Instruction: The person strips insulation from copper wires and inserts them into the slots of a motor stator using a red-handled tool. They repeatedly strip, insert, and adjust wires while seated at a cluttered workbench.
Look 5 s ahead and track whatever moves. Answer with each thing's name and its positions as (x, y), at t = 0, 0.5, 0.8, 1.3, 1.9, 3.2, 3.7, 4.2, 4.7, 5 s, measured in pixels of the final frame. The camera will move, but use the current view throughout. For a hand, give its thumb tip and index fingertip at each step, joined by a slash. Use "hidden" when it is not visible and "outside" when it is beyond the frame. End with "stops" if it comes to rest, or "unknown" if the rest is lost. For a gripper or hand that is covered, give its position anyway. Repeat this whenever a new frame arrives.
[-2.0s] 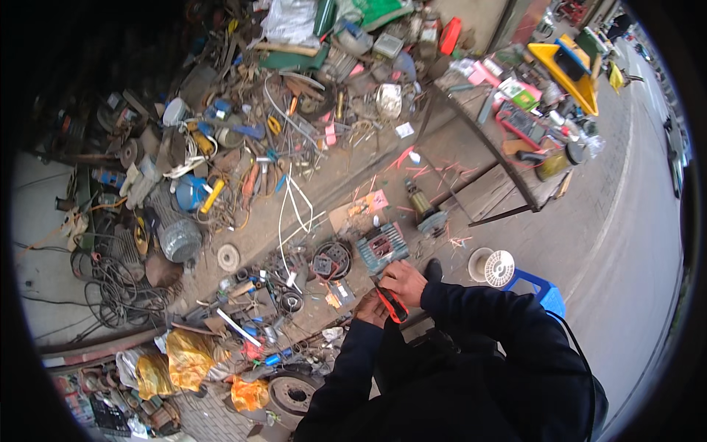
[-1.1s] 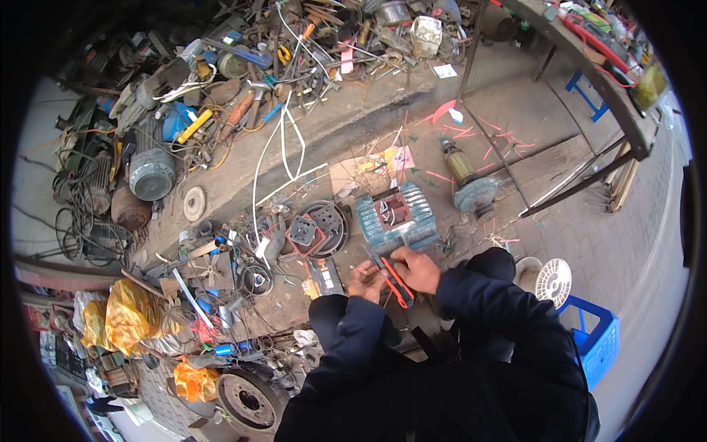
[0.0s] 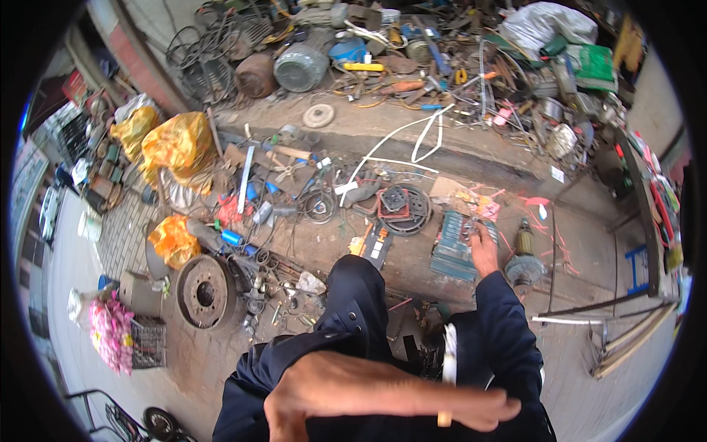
red utility knife: hidden hidden hidden (492, 261) (471, 267) (480, 281) (479, 276) (476, 281) (469, 282) (477, 286)
cigarette: (449, 373) (362, 378) (313, 376) (265, 404) hidden (457, 239) stops
left hand: outside/(495, 392) outside/(400, 426) outside/(333, 425) outside (272, 238)/(274, 233) (466, 243)/(466, 240) stops
right hand: (473, 233)/(475, 223) (475, 223)/(478, 216) (483, 229)/(483, 219) (485, 236)/(483, 224) (468, 259)/(467, 242) (469, 254)/(471, 237) (472, 259)/(473, 242) (473, 257)/(474, 246) (477, 254)/(475, 248) (477, 262)/(479, 249)

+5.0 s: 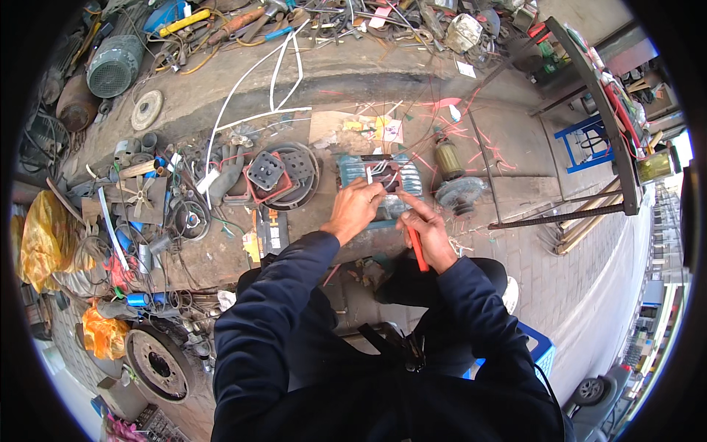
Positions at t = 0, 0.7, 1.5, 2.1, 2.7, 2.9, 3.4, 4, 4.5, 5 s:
red utility knife: (415, 243) (421, 213) (417, 222) (432, 212) (454, 211) (444, 201) (435, 208) (415, 242) (402, 249) (402, 259)
right hand: (405, 216)/(400, 195) (415, 221)/(400, 198) (411, 227)/(394, 207) (407, 209)/(404, 201) (401, 226)/(416, 216) (389, 212)/(403, 202) (383, 213)/(397, 203) (397, 205)/(401, 215) (403, 198)/(399, 219) (397, 215)/(391, 207)

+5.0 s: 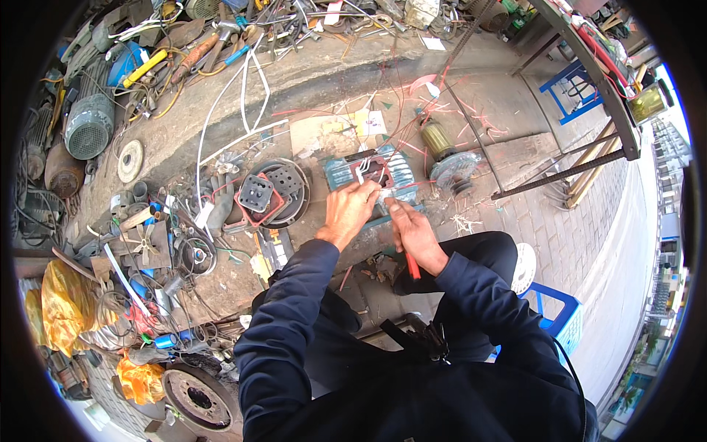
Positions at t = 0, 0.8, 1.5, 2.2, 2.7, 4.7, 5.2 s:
red utility knife: (408, 252) (404, 236) (404, 235) (405, 203) (412, 205) (436, 195) (412, 250)
right hand: (392, 209)/(386, 202) (400, 194)/(391, 189) (403, 194)/(394, 188) (398, 205)/(389, 188) (404, 211)/(387, 195) (380, 209)/(394, 197) (394, 215)/(390, 215)

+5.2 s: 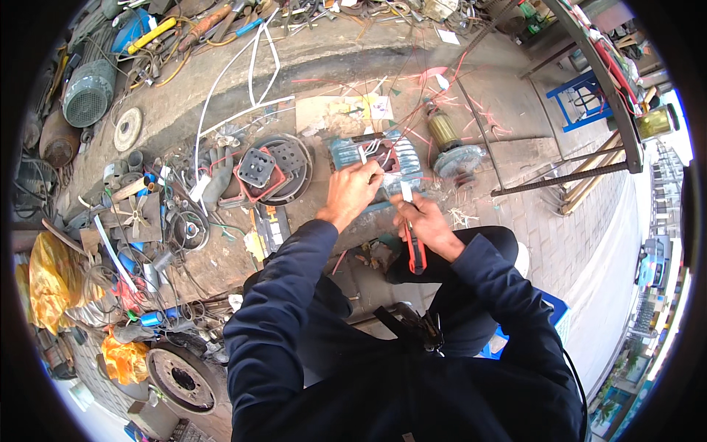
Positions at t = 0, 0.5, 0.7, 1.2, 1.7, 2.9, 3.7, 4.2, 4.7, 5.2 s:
red utility knife: (413, 238) (398, 222) (425, 224) (423, 219) (419, 186) (407, 184) (441, 178) (442, 176) (440, 190) hidden
cigarette: (371, 180) (369, 179) (369, 179) (367, 178) (365, 171) (365, 171) (366, 175) (365, 175) (362, 177) (357, 174)
right hand: (398, 200)/(393, 200) (402, 176)/(392, 174) (425, 177)/(415, 176) (410, 186)/(405, 171) (411, 194)/(398, 177) (396, 184)/(391, 172) (388, 190)/(398, 177) (388, 191)/(403, 181) (382, 195)/(398, 185) (418, 164)/(426, 165)

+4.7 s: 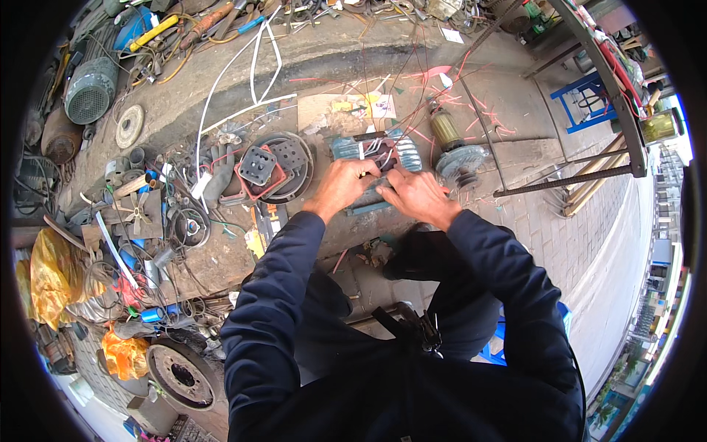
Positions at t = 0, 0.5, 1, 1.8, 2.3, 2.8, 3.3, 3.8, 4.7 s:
red utility knife: (442, 190) hidden hidden hidden hidden (435, 199) (435, 192) (434, 174) hidden
cigarette: (363, 176) (358, 173) (378, 205) (487, 409) (607, 376) (562, 397) (369, 263) hidden hidden
left hand: (376, 180)/(376, 174) (368, 179)/(373, 169) (255, 209)/(251, 192) outside/(489, 348) unknown
right hand: (383, 195)/(399, 185) (420, 164)/(428, 165) (431, 154)/(430, 153) (391, 155)/(392, 159) (410, 172)/(406, 157) (409, 148)/(409, 165) (413, 147)/(406, 158) (415, 138)/(412, 142) (368, 128)/(366, 134)

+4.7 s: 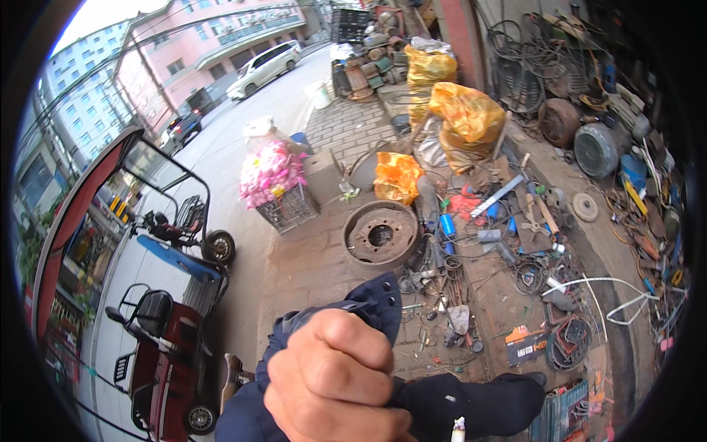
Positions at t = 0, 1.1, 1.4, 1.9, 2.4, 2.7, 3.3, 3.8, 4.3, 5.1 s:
cigarette: (458, 430) (458, 429) (460, 428) (390, 209) (406, 217) (439, 278) outside (521, 434) (515, 429) hidden
left hand: (428, 436)/outside (466, 440)/outside (476, 440)/outside (381, 207)/(388, 210) (395, 216)/(399, 211) (450, 288)/(440, 272) outside outside (524, 430)/(512, 441) (318, 289)/(314, 289)
right hand: (589, 398)/(583, 399) (589, 391)/(583, 391) (589, 396)/(583, 396) (585, 416)/(580, 415) (585, 421)/(580, 420) (584, 425)/(579, 423) (582, 429)/(578, 426) (581, 430)/(577, 426) (582, 428)/(578, 425) (589, 408)/(585, 404)

